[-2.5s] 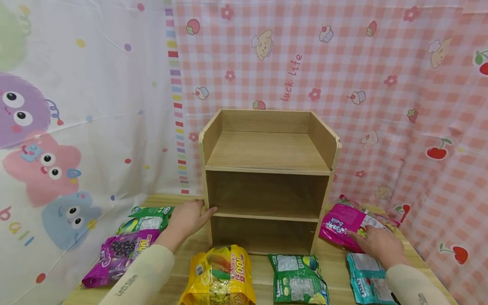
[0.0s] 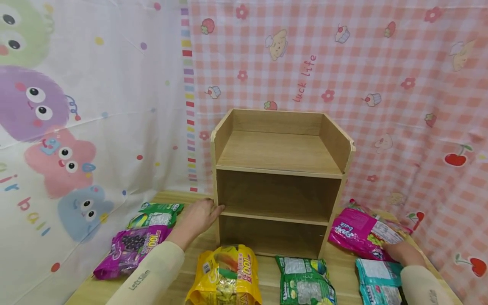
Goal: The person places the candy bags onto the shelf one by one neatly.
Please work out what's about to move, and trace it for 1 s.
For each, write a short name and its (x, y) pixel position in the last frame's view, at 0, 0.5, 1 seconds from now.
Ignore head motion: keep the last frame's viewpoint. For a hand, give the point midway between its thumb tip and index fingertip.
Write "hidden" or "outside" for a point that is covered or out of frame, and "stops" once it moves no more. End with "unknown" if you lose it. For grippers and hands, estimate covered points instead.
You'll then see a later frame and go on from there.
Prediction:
right hand: (382, 244) (386, 241) (390, 222)

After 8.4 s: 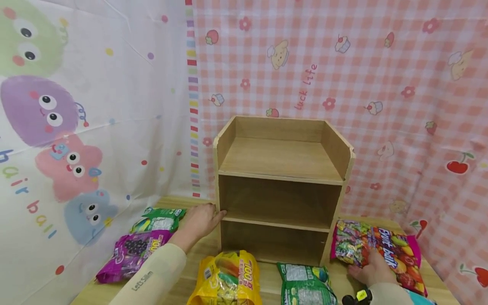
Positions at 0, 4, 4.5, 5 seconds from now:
pink Fruit ball candy bag: (376, 252) hidden hidden (301, 145)

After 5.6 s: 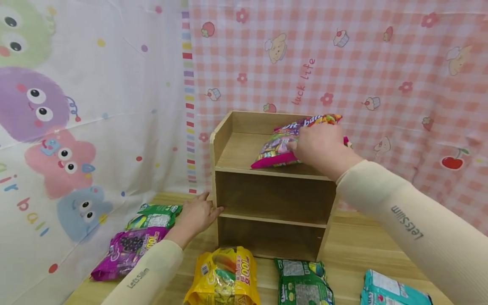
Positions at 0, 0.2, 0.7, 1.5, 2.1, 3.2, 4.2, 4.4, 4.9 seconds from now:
right hand: (294, 140) (291, 142) (291, 148) (272, 156) (278, 158) (301, 172) (284, 168) (288, 165) (298, 167)

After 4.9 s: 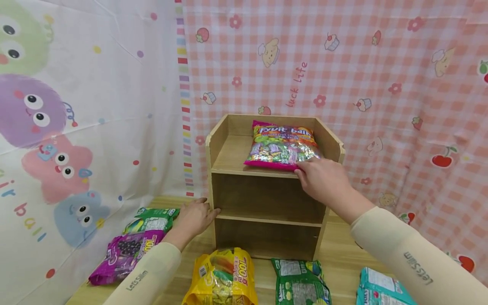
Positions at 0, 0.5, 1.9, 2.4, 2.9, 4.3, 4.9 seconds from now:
right hand: (292, 167) (297, 169) (333, 153) (323, 184) (316, 209) (317, 219) (318, 220)

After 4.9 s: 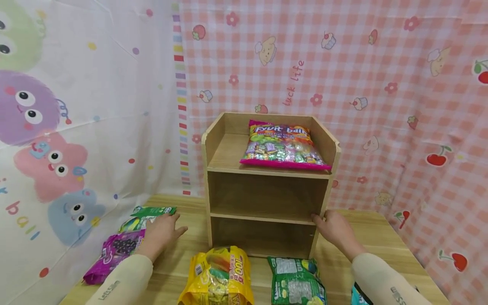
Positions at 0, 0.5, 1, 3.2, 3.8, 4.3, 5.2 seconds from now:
green Lot 100 candy bag: (146, 220) (147, 220) (150, 217) (176, 216) (183, 214) (186, 202) (188, 219)
left hand: (185, 218) (167, 218) (163, 218) (178, 223) (179, 223) (178, 211) (178, 215)

